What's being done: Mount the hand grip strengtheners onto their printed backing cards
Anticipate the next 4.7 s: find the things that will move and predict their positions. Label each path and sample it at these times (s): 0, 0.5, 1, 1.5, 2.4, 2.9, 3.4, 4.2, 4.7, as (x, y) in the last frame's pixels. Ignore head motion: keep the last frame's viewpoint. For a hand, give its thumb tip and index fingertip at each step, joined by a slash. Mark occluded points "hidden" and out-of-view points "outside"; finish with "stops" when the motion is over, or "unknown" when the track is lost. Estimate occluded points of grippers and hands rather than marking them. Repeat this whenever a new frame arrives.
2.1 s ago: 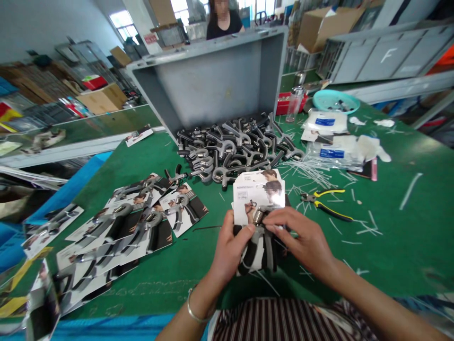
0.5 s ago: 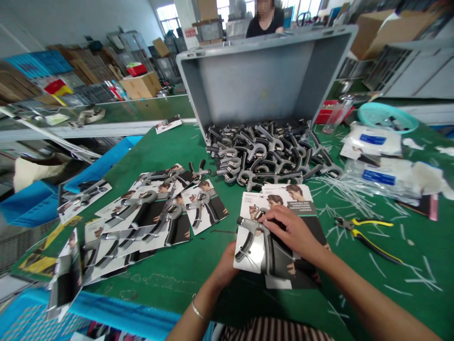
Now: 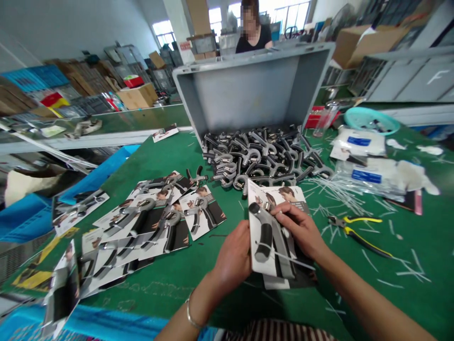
grey and black hand gripper on printed card: (270, 235) (270, 244) (273, 249) (275, 252) (282, 251) (314, 223) (313, 226) (270, 250) (267, 251)
left hand: (262, 248)/(267, 237) (260, 240)/(261, 240) (268, 244)/(266, 243) (265, 242)/(265, 234) (272, 246)/(272, 243) (300, 225)/(303, 226) (301, 226)/(302, 225) (269, 236)/(260, 221) (262, 231)/(257, 220)
right hand: (278, 216)/(272, 216) (278, 220)/(271, 221) (279, 220)/(273, 223) (279, 221)/(273, 222) (288, 223)/(279, 223) (316, 208)/(306, 207) (322, 213)/(311, 208) (276, 249)/(272, 231) (279, 232)/(276, 234)

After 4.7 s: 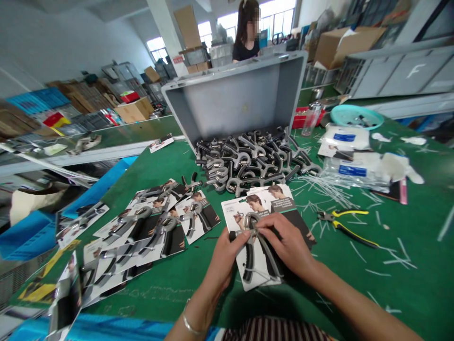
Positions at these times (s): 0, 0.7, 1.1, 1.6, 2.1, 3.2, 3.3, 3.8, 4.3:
grey and black hand gripper on printed card: (253, 246) (270, 231) stops
left hand: (247, 228)/(245, 219) (266, 218)/(268, 218) (264, 218)/(266, 222) (264, 219)/(265, 223) (265, 220)/(265, 224) (266, 221)/(266, 225) (266, 221)/(266, 225) (266, 220)/(266, 225) (264, 220)/(265, 220)
right hand: (263, 228)/(260, 230) (271, 211)/(269, 213) (270, 207)/(268, 211) (268, 210)/(266, 213) (269, 214)/(268, 219) (270, 215)/(268, 216) (270, 214)/(268, 216) (271, 214)/(269, 218) (270, 217)/(268, 220)

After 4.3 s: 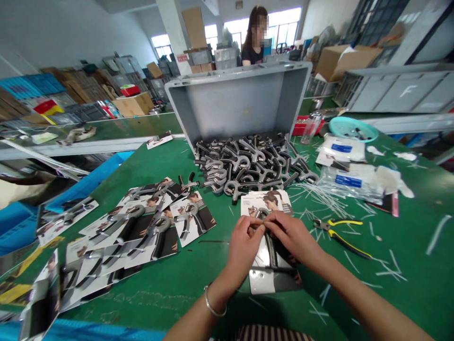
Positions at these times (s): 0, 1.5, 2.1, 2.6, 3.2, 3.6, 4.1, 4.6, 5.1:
grey and black hand gripper on printed card: (268, 239) (271, 241) (281, 238) (275, 238) (269, 240) (269, 240) (268, 240) (274, 237) (281, 239)
yellow and black cutting pliers: (336, 230) (337, 230) (292, 188) (276, 188) (305, 237) (291, 230) (278, 230) (287, 230) (299, 229)
left hand: (261, 226)/(262, 226) (264, 229)/(265, 231) (274, 225)/(275, 224) (278, 259)/(283, 262) (260, 260)/(251, 266) (256, 259)/(249, 264) (256, 258)/(248, 262) (257, 245)/(256, 253) (275, 251)/(270, 251)
right hand: (267, 223)/(265, 227) (340, 237)/(340, 226) (286, 193)/(280, 189) (267, 188)/(267, 187) (314, 242)/(296, 219) (303, 221)/(276, 216) (285, 221)/(267, 224) (298, 218)/(290, 221) (317, 223)/(304, 223)

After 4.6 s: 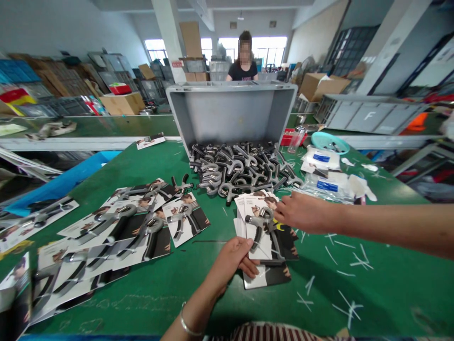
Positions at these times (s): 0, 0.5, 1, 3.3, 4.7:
grey and black hand gripper on printed card: (268, 231) (274, 232) (233, 204) (127, 208) hidden
yellow and black cutting pliers: (279, 224) (289, 223) (291, 248) (330, 256) (317, 257)
left hand: (253, 238)/(251, 247) (269, 243)/(264, 245) (247, 228)/(242, 221) (147, 223)/(155, 219) unknown
right hand: (288, 214)/(281, 217) (304, 219)/(293, 219) (291, 254)/(283, 234) (320, 262)/(318, 257) (321, 214)/(317, 211)

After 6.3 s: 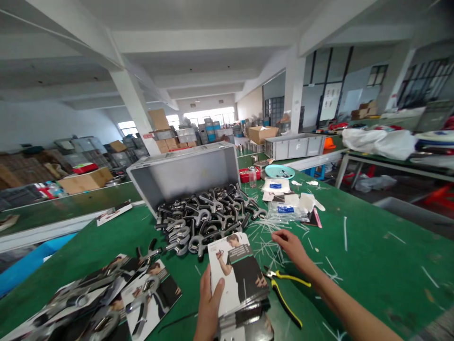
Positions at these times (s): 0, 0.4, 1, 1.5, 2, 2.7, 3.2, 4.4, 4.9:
printed backing card: (236, 271) (237, 271) (230, 272) (228, 271) (202, 283) (199, 284) (201, 286) (201, 282) (199, 282)
white zip tie: (270, 227) (252, 238) (239, 283) (247, 266) (220, 250) (207, 263) (203, 271) hidden hidden
left hand: (221, 278)/(212, 265) (220, 279)/(212, 265) (229, 302)/(232, 307) (215, 283)/(212, 276) (190, 285)/(191, 278) (197, 283)/(201, 283) (192, 329)/(197, 315) (200, 296)/(197, 304) (177, 281)/(189, 277)
right hand: (273, 235)/(273, 237) (258, 246)/(257, 251) (243, 276)/(242, 276) (243, 275)/(244, 282) (218, 252)/(221, 254) (200, 273)/(200, 276) (201, 275)/(202, 277) (204, 273)/(200, 281) (201, 277)/(202, 283)

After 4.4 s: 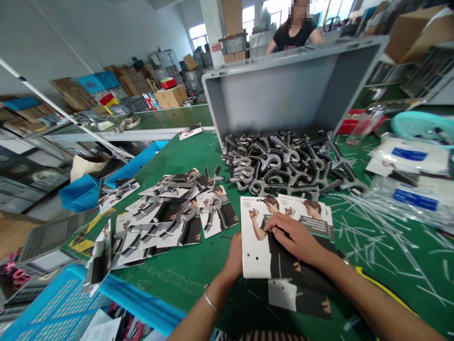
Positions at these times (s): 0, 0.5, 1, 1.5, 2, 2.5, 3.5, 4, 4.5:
printed backing card: (270, 237) (268, 237) (268, 231) (288, 233) (281, 234) (295, 244) (289, 228) stops
white zip tie: hidden hidden hidden hidden hidden (412, 263) (410, 240) (303, 244) (295, 245)
left hand: (262, 242)/(257, 246) (245, 222)/(252, 220) (264, 234)/(258, 221) (281, 234)/(275, 223) (278, 237)/(272, 226) (280, 246)/(278, 239) (264, 233)/(262, 229) (292, 259)/(297, 255) (273, 246)/(274, 260)
right hand: (274, 228)/(267, 233) (270, 231)/(268, 235) (335, 252)/(330, 242) (241, 326)/(235, 288) outside (419, 264)/(421, 271) (427, 248)/(414, 244) (316, 235)/(311, 237) (299, 236)/(297, 245)

